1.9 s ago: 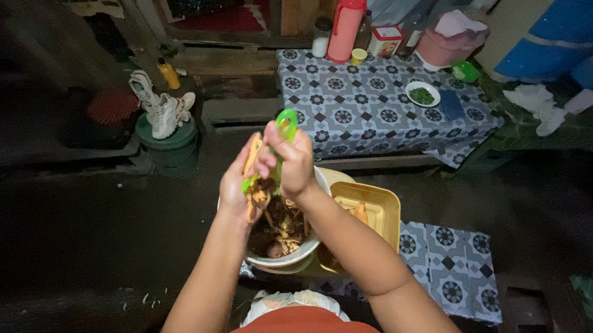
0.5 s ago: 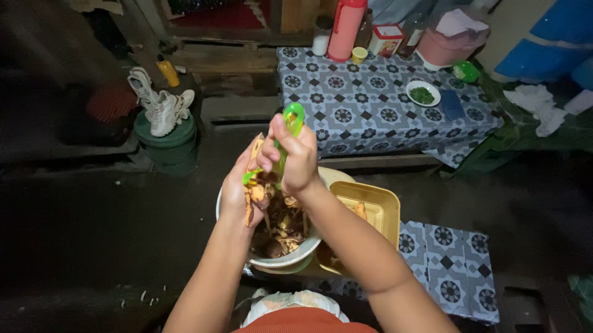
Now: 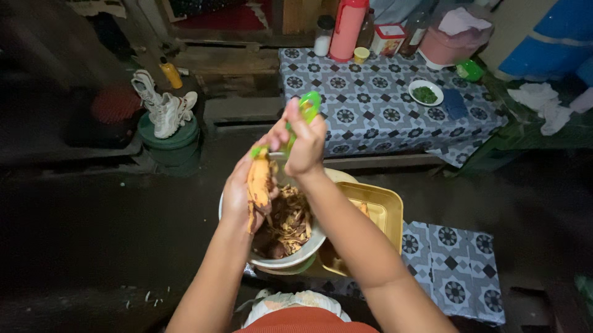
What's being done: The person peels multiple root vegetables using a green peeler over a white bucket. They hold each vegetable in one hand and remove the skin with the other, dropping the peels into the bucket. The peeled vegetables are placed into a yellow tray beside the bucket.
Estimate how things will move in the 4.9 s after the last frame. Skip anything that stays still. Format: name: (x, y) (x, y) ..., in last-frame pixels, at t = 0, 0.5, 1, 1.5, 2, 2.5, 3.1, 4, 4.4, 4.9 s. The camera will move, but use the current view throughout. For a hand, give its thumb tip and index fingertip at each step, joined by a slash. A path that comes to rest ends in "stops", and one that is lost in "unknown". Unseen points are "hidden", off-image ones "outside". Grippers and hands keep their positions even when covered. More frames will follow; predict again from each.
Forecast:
green peeler: (293, 132) (303, 129) (294, 136) (305, 133) (313, 121) (294, 140) (327, 120) (315, 123) (296, 133) (314, 128)
slender yellowish sweet potato: (259, 179) (257, 179) (261, 191) (264, 191) (267, 205) (262, 198) (258, 195) (256, 191) (261, 192) (248, 173)
left hand: (249, 155)/(267, 139) (245, 158)/(259, 146) (247, 164)/(265, 155) (251, 164)/(268, 162) (256, 179)/(271, 185) (258, 174)/(272, 166) (249, 173)/(269, 175) (246, 167)/(269, 165) (251, 166)/(271, 171) (235, 151)/(255, 148)
right hand: (297, 101)/(288, 117) (316, 97)/(302, 113) (297, 107)/(290, 120) (317, 98)/(303, 115) (325, 85)/(314, 102) (300, 105)/(291, 125) (346, 84)/(330, 98) (333, 92)/(317, 105) (303, 105)/(290, 123) (329, 94)/(314, 107)

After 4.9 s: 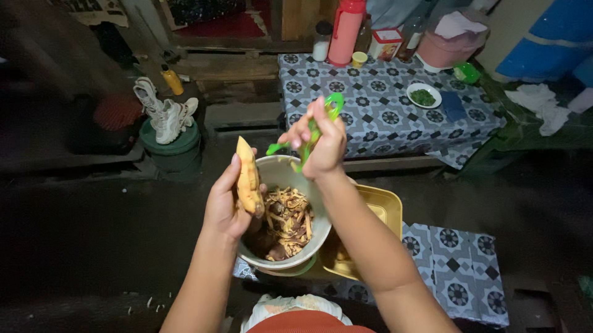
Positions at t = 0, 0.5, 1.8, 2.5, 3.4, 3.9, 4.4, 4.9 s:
green peeler: (311, 132) (282, 167) (276, 149) (282, 157) (320, 123) (282, 162) (314, 125) (328, 144)
slender yellowish sweet potato: (247, 178) (248, 163) (252, 170) (255, 167) (267, 187) (260, 175) (274, 196) (271, 188)
left hand: (235, 156)/(254, 153) (228, 146)/(254, 140) (239, 148)/(259, 149) (241, 141)/(261, 151) (260, 164)/(276, 166) (247, 156)/(252, 175) (263, 174)/(285, 180) (283, 186)/(265, 169)
right hand: (326, 99)/(311, 112) (281, 140)/(272, 159) (268, 121)/(268, 136) (282, 131)/(274, 149) (333, 89)/(321, 103) (278, 135)/(273, 153) (322, 95)/(314, 111) (335, 118)/(326, 130)

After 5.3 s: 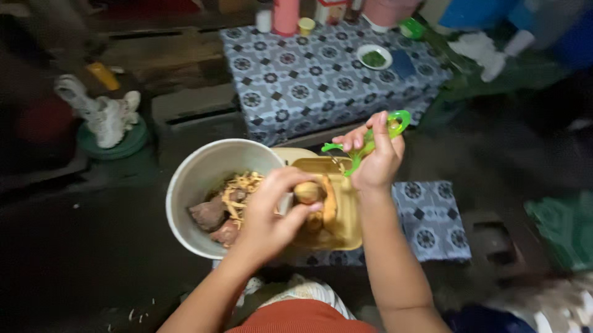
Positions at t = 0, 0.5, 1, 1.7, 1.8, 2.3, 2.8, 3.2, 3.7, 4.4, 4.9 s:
green peeler: (367, 142) (396, 182) (405, 184) (296, 169) (285, 168) (269, 167) (260, 166) (270, 160) (252, 169) (241, 149) (252, 143)
reddish-skinned orange sweet potato: hidden hidden hidden hidden hidden hidden hidden (231, 188) (219, 156) (212, 170) (222, 173)
left hand: (315, 207)/(308, 180) (322, 204)/(324, 168) (351, 221)/(364, 193) (236, 213)/(256, 193) (243, 206)/(253, 198) (243, 206)/(245, 206) (229, 210)/(231, 206) (233, 195)/(238, 179) (197, 170)/(196, 149) (211, 171)/(223, 155) (212, 163)/(212, 146)
right hand: (387, 116)/(370, 124) (414, 161)/(399, 168) (425, 167)/(406, 170) (308, 144)/(295, 154) (295, 142)/(283, 153) (276, 142)/(267, 154) (267, 140)/(257, 153) (279, 135)/(269, 147) (250, 142)/(242, 146) (224, 146)/(229, 151) (267, 122)/(253, 125)

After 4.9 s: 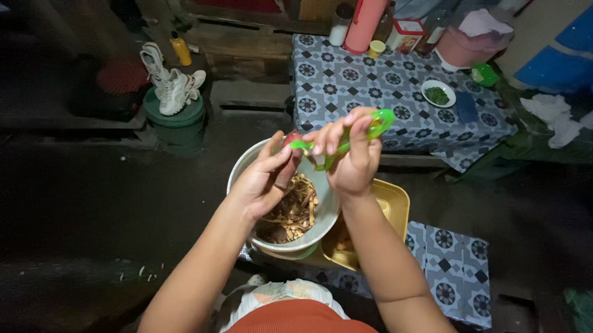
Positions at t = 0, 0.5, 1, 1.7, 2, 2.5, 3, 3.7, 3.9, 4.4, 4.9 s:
green peeler: (344, 139) (319, 161) (306, 150) (311, 141) (302, 145) (322, 121) (313, 132) (327, 141) (303, 164) (306, 158) (306, 135)
reddish-skinned orange sweet potato: (288, 159) (280, 161) (276, 166) (276, 165) (275, 168) (282, 186) (274, 183) (268, 167) (268, 165) (267, 162) (270, 166)
left hand: (284, 147)/(284, 132) (262, 139)/(282, 143) (260, 137)/(283, 132) (256, 146)/(286, 145) (256, 145)/(283, 146) (266, 165)/(290, 171) (259, 153)/(290, 158) (254, 141)/(279, 144) (256, 133)/(275, 138) (251, 140)/(271, 136) (251, 146)/(275, 140)
right hand: (368, 122)/(349, 122) (335, 153)/(315, 154) (313, 127)/(299, 136) (326, 115)/(307, 129) (314, 116)/(300, 131) (343, 80)/(326, 98) (336, 96)/(314, 114) (356, 113)/(333, 123) (318, 145)/(300, 153) (322, 132)/(302, 145) (322, 107)/(305, 122)

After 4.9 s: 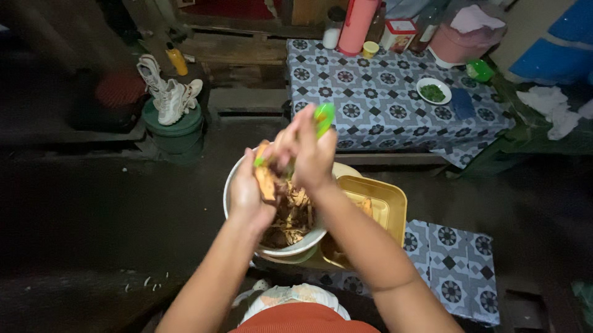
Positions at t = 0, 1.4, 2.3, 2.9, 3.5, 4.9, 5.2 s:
green peeler: (298, 142) (326, 128) (302, 162) (298, 161) (306, 127) (327, 126) (308, 137)
reddish-skinned orange sweet potato: (266, 173) (276, 182) (265, 163) (253, 161) (263, 179) (271, 183) (272, 183)
left hand: (246, 154)/(270, 147) (254, 157)/(284, 149) (247, 143)/(272, 137) (233, 144)/(260, 138) (248, 153)/(270, 151) (250, 158)/(279, 152) (252, 157)/(275, 153)
right hand: (312, 113)/(297, 128) (352, 93)/(333, 110) (323, 133)/(302, 148) (316, 136)/(296, 148) (324, 98)/(307, 114) (357, 90)/(334, 108) (334, 98)/(310, 118)

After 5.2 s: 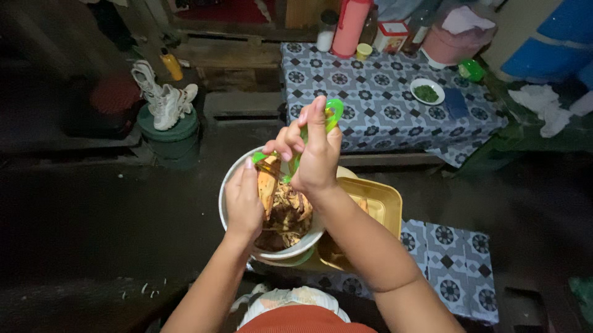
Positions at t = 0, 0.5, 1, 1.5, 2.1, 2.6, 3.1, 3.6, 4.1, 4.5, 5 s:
green peeler: (302, 140) (323, 121) (293, 158) (287, 164) (307, 120) (295, 152) (286, 166) (281, 161) (279, 158) (284, 147) (313, 116)
reddish-skinned orange sweet potato: (268, 187) (251, 196) (252, 170) (250, 165) (267, 186) (253, 174) (248, 166) (256, 168) (252, 165) (257, 172) (274, 195)
left hand: (248, 161)/(270, 157) (230, 171)/(259, 171) (236, 149)/(259, 150) (228, 144)/(260, 143) (251, 158)/(277, 163) (230, 160)/(262, 154) (226, 146)/(254, 142) (240, 145)/(264, 150) (233, 152)/(261, 146) (236, 148)/(260, 157) (259, 167)/(291, 166)
right hand: (327, 101)/(304, 121) (352, 83)/(332, 102) (308, 130)/(287, 146) (300, 135)/(283, 152) (323, 88)/(308, 107) (313, 118)/(292, 137) (301, 135)/(281, 152) (291, 121)/(276, 144) (288, 111)/(276, 135) (292, 101)/(281, 124) (329, 74)/(315, 94)

